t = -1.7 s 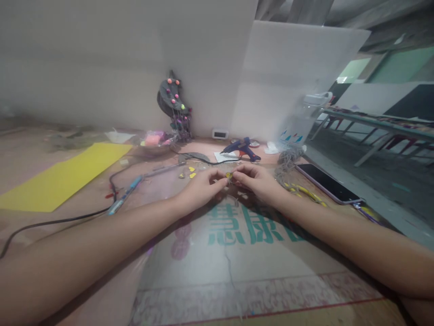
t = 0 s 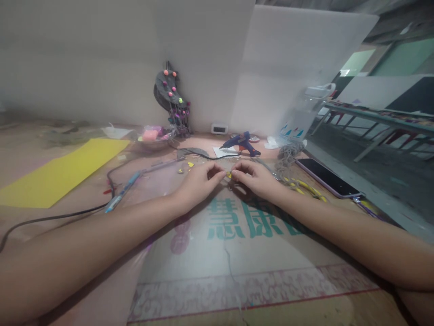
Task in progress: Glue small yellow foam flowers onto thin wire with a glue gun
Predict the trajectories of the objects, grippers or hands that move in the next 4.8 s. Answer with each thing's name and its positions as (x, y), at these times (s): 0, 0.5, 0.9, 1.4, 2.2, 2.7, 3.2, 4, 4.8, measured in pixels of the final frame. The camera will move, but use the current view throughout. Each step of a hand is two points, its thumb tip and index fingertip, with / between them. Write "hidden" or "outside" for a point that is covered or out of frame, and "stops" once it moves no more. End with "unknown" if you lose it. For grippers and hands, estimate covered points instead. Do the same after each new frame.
thin wire with yellow foam flower: (229, 175) (226, 179) (227, 180) (230, 176) (231, 175) (230, 172) (230, 174) (231, 175) (237, 168)
left hand: (225, 173)/(225, 177) (226, 173)/(224, 178) (227, 174)/(225, 179) (227, 175)/(225, 184) (227, 177)/(226, 181) (228, 180)/(229, 175) (227, 176)/(226, 176) (230, 177)/(231, 174) (208, 156)/(212, 165)
right hand: (231, 172)/(233, 177) (228, 178)/(228, 181) (227, 176)/(229, 182) (230, 172)/(231, 177) (231, 170)/(232, 179) (231, 171)/(233, 177) (231, 172)/(230, 177) (231, 171)/(232, 177) (238, 164)/(238, 171)

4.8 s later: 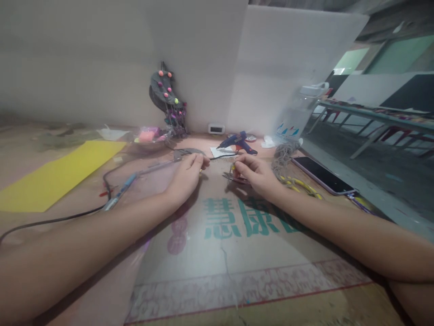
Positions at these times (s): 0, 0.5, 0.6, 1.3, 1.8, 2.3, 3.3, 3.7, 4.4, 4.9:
thin wire with yellow foam flower: (233, 168) (231, 169) (231, 169) (229, 172) (229, 172) (228, 173) (226, 174) (226, 175) (227, 173) (227, 169)
left hand: (204, 156)/(209, 165) (215, 169)/(217, 165) (215, 170)/(217, 166) (217, 168)/(217, 164) (213, 167)/(217, 164) (222, 168)/(222, 173) (224, 174)/(222, 177) (225, 175)/(223, 178) (225, 173)/(224, 178) (221, 169)/(224, 174)
right hand: (234, 163)/(235, 170) (233, 166)/(233, 173) (233, 166)/(233, 173) (231, 167)/(232, 174) (231, 168)/(232, 175) (230, 169)/(230, 174) (228, 172)/(228, 176) (227, 173)/(228, 176) (228, 170)/(229, 175) (230, 168)/(230, 174)

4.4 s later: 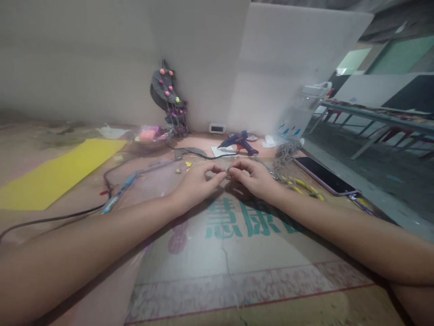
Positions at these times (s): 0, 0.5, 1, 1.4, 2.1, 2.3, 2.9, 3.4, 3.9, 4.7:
thin wire with yellow foam flower: (228, 173) (228, 169) (226, 173) (226, 174) (226, 169) (225, 168) (221, 163) (223, 162) (228, 171) (229, 177)
left hand: (226, 173)/(225, 177) (222, 168)/(225, 173) (223, 172)/(222, 177) (223, 169)/(224, 173) (221, 169)/(220, 175) (221, 168)/(219, 174) (217, 164)/(217, 169) (218, 164)/(217, 170) (225, 172)/(222, 178) (227, 178)/(225, 183)
right hand: (229, 170)/(230, 175) (231, 168)/(231, 174) (229, 171)/(229, 176) (229, 170)/(228, 176) (230, 168)/(228, 174) (229, 172)/(227, 173) (231, 169)/(227, 168) (257, 153)/(250, 155) (231, 171)/(227, 175) (232, 176)/(230, 179)

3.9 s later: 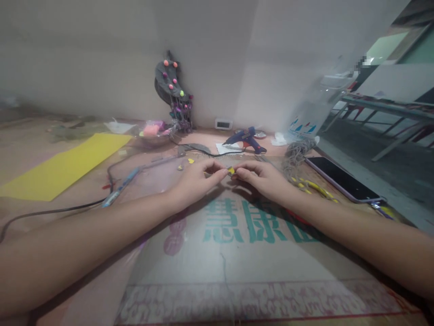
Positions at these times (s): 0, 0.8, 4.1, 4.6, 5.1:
right hand: (235, 171)/(230, 174) (235, 176)/(233, 179) (242, 159)/(238, 155) (232, 173)/(233, 177) (239, 164)/(236, 165)

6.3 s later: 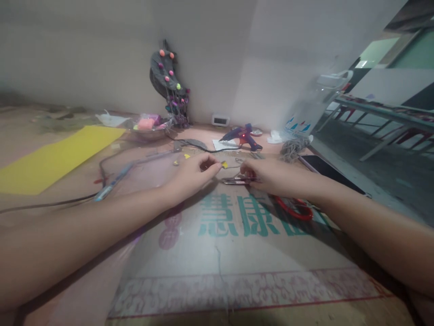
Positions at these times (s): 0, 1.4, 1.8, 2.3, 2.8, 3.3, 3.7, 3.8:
pink thread snips: (239, 181) (240, 165) stops
right hand: (250, 183)/(244, 176) (238, 165)/(234, 160) stops

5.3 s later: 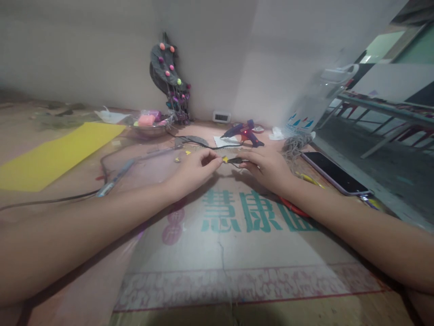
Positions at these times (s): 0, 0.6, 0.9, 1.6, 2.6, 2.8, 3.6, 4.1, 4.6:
pink thread snips: (241, 162) (242, 159) (241, 161) (240, 162) (240, 169) (232, 205) stops
dark blue glue gun: (243, 130) (243, 130) (243, 130) (243, 130) (243, 130) (243, 130) (242, 131) (259, 122) (271, 156)
right hand: (241, 162)/(234, 158) (241, 161)/(235, 154) (240, 163)/(235, 156) (239, 166)/(234, 159) (237, 178)/(229, 163) (230, 194)/(227, 182) (244, 141)/(247, 134) (250, 132)/(249, 132) (254, 166)/(258, 171)

